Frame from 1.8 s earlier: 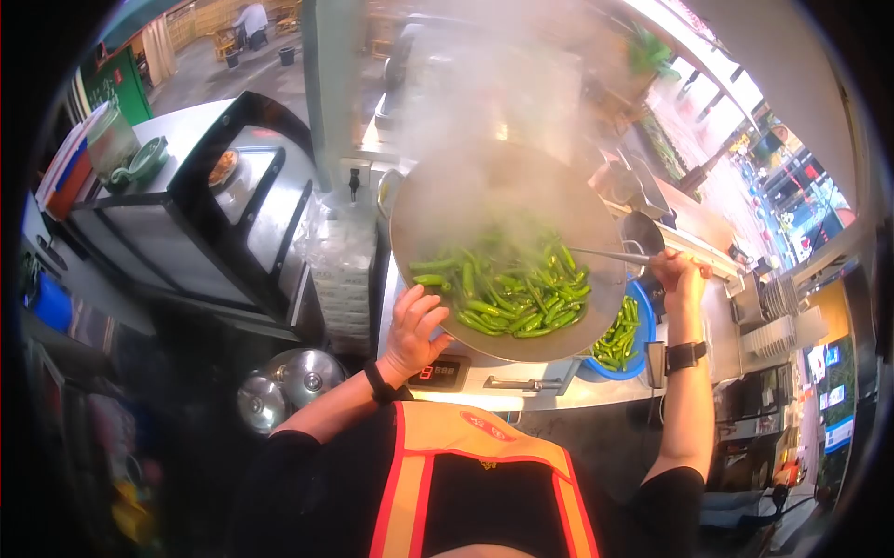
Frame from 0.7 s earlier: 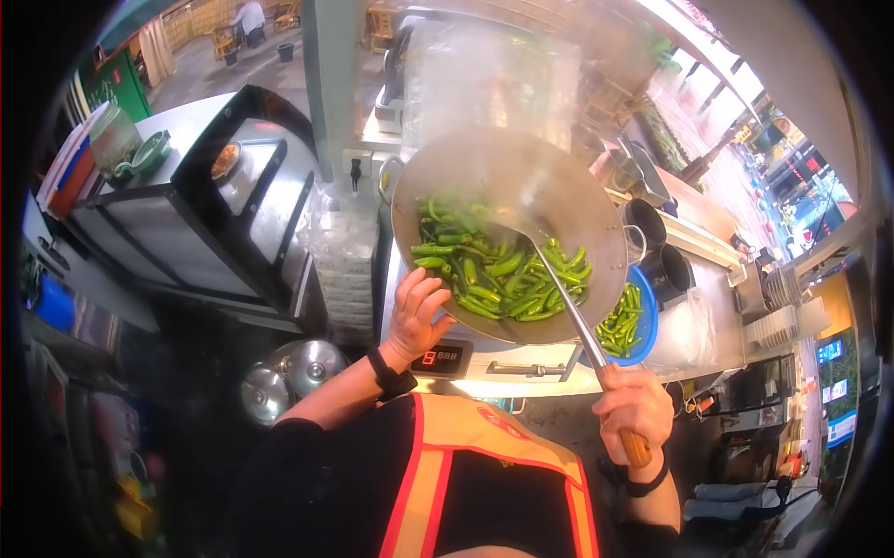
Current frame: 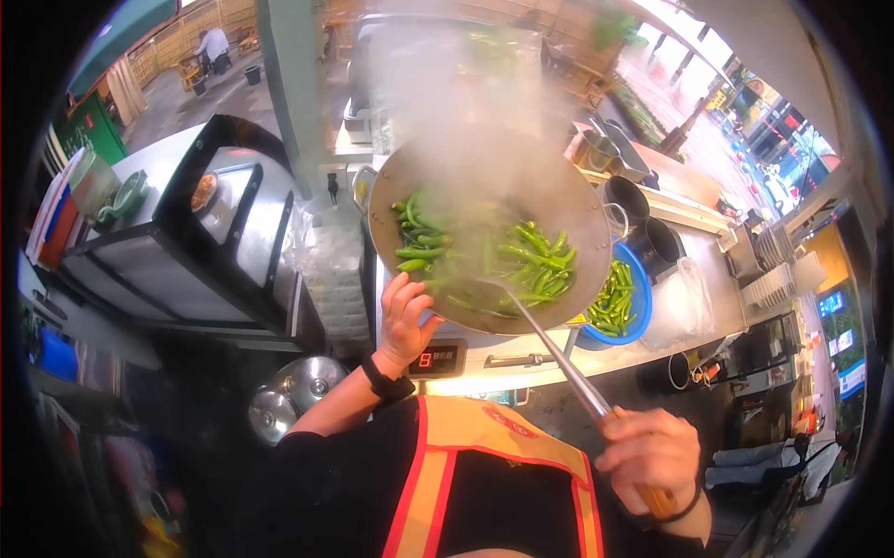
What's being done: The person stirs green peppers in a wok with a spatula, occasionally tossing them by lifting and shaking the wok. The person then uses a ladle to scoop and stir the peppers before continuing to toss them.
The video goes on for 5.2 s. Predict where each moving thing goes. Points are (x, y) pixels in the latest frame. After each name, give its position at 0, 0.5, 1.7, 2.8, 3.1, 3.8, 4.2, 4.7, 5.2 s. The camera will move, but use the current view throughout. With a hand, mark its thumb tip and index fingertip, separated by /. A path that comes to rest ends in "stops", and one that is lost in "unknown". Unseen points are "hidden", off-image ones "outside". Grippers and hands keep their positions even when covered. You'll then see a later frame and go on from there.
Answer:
metal spatula with wooden handle: (556, 354) (509, 306) (646, 264) (582, 299) (584, 300) (554, 286) (558, 304) (520, 330) (504, 327)
pile of stir-fried green peppers: (482, 257) (500, 242) (497, 232) (491, 225) (490, 227) (476, 229) (474, 243) (476, 238) (507, 232)
right hand: (613, 457)/(622, 474) (541, 386)/(539, 391) (671, 284)/(677, 279) (624, 320)/(608, 321) (633, 323)/(618, 330) (630, 334)/(616, 341) (610, 399)/(615, 396) (560, 438)/(577, 433) (508, 421)/(508, 407)

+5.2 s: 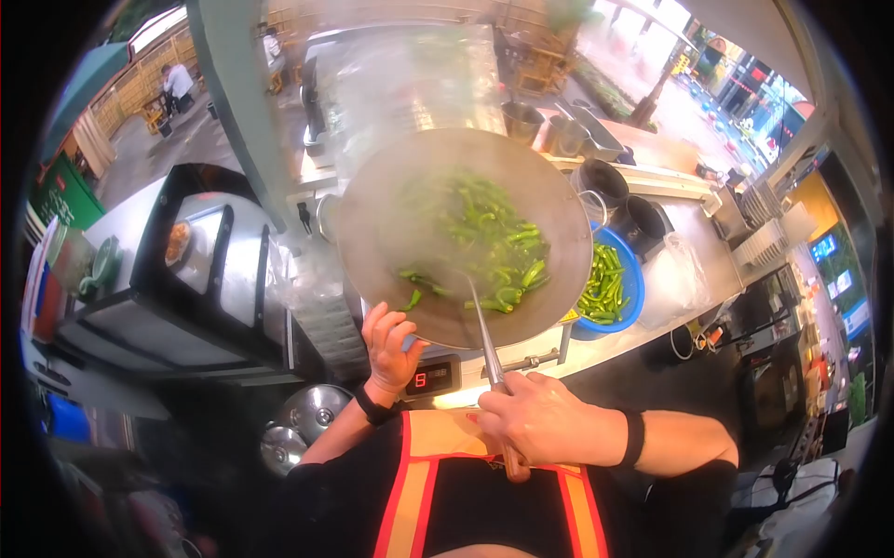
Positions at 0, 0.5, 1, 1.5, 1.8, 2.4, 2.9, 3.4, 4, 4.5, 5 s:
metal spatula with wooden handle: (487, 346) (500, 317) (611, 243) (529, 197) (510, 271) (625, 246) (543, 242) (512, 291) (595, 250) (529, 248) (500, 313)
pile of stir-fried green peppers: (478, 244) (476, 234) (466, 233) (452, 241) (447, 253) (461, 261) (443, 259) (424, 267) (432, 261) (429, 257) (414, 271)
right hand: (505, 440)/(503, 426) (498, 405)/(504, 394) (623, 287)/(631, 290) (574, 198)/(573, 209) (535, 346)/(553, 343) (667, 254)/(659, 270) (593, 231)/(582, 241) (541, 361)/(555, 361) (642, 266)/(634, 277) (577, 246)/(570, 261) (530, 415)/(550, 403)

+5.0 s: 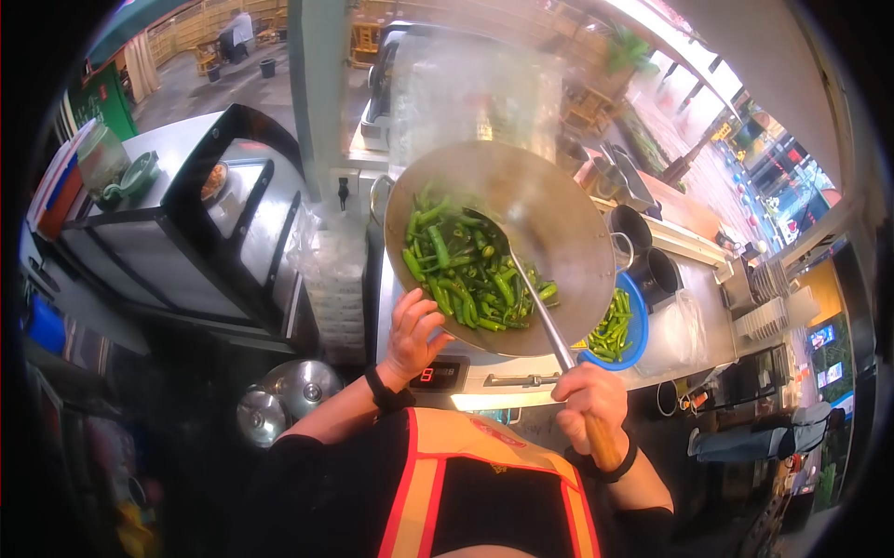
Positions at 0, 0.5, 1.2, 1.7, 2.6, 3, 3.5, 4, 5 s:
metal spatula with wooden handle: (545, 318) (554, 369) (505, 328) (518, 304) (535, 264) (538, 323) (572, 272) (595, 321) (566, 302)
pile of stir-fried green peppers: (468, 265) (474, 281) (498, 249) (501, 241) (503, 244) (510, 252) (515, 258) (530, 258) (521, 261)
right hand: (555, 414)/(571, 409) (567, 512)/(588, 508) (493, 404)/(496, 395) (503, 383)/(510, 371) (519, 330)/(535, 327) (530, 413)/(548, 406) (593, 297)/(596, 305) (639, 405)/(639, 401) (606, 349)/(603, 354)

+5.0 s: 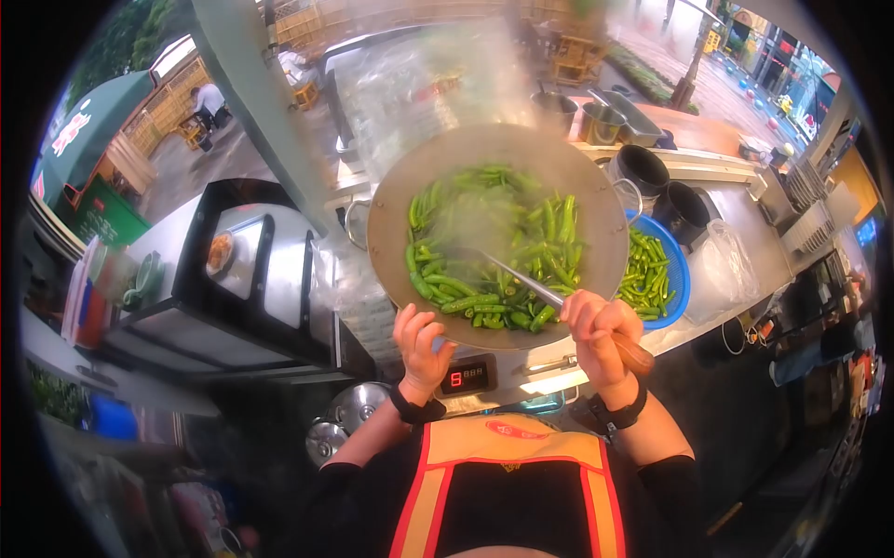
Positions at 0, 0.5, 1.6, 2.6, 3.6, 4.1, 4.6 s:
metal spatula with wooden handle: (538, 289) (545, 290) (542, 283) (573, 314) (531, 281) (519, 291) (551, 330)
pile of stir-fried green peppers: (494, 250) (484, 251) (511, 254) (495, 255) (465, 265) (455, 264) (470, 274)
right hand: (595, 335)/(600, 338) (606, 328)/(608, 337) (526, 365)/(554, 362) (546, 403)/(564, 404) (529, 347)/(560, 352) (525, 331)/(566, 334) (588, 398)/(609, 391)

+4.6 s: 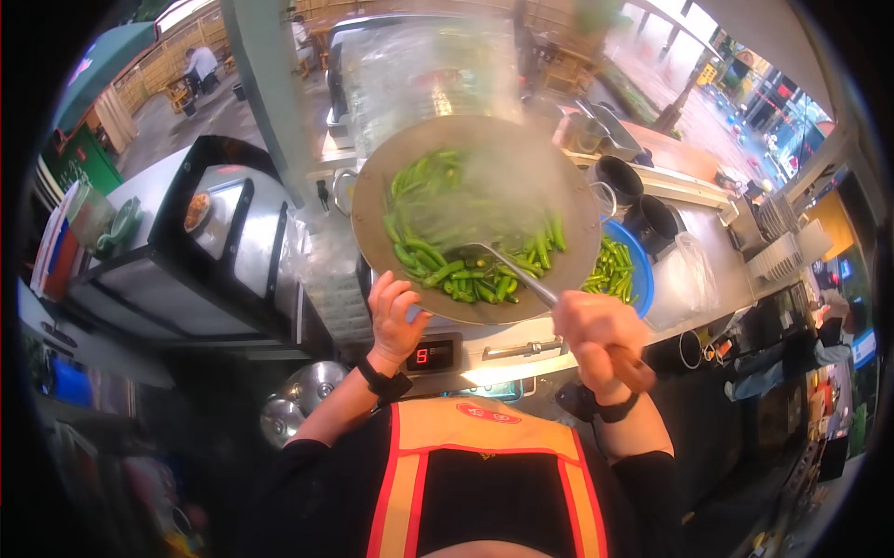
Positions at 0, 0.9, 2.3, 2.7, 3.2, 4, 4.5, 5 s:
metal spatula with wooden handle: (538, 289) (558, 261) (552, 233) (538, 241) (532, 251) (510, 226) (514, 240) (526, 291)
pile of stir-fried green peppers: (468, 230) (545, 233) (516, 237) (490, 242) (489, 247) (456, 225) (460, 227) (507, 228)
right hand: (571, 351)/(588, 351) (535, 290)/(557, 296) (558, 230)/(569, 243) (557, 250)/(570, 259) (554, 269)/(572, 278) (543, 235)/(559, 250) (547, 258)/(562, 268) (542, 362)/(537, 356)

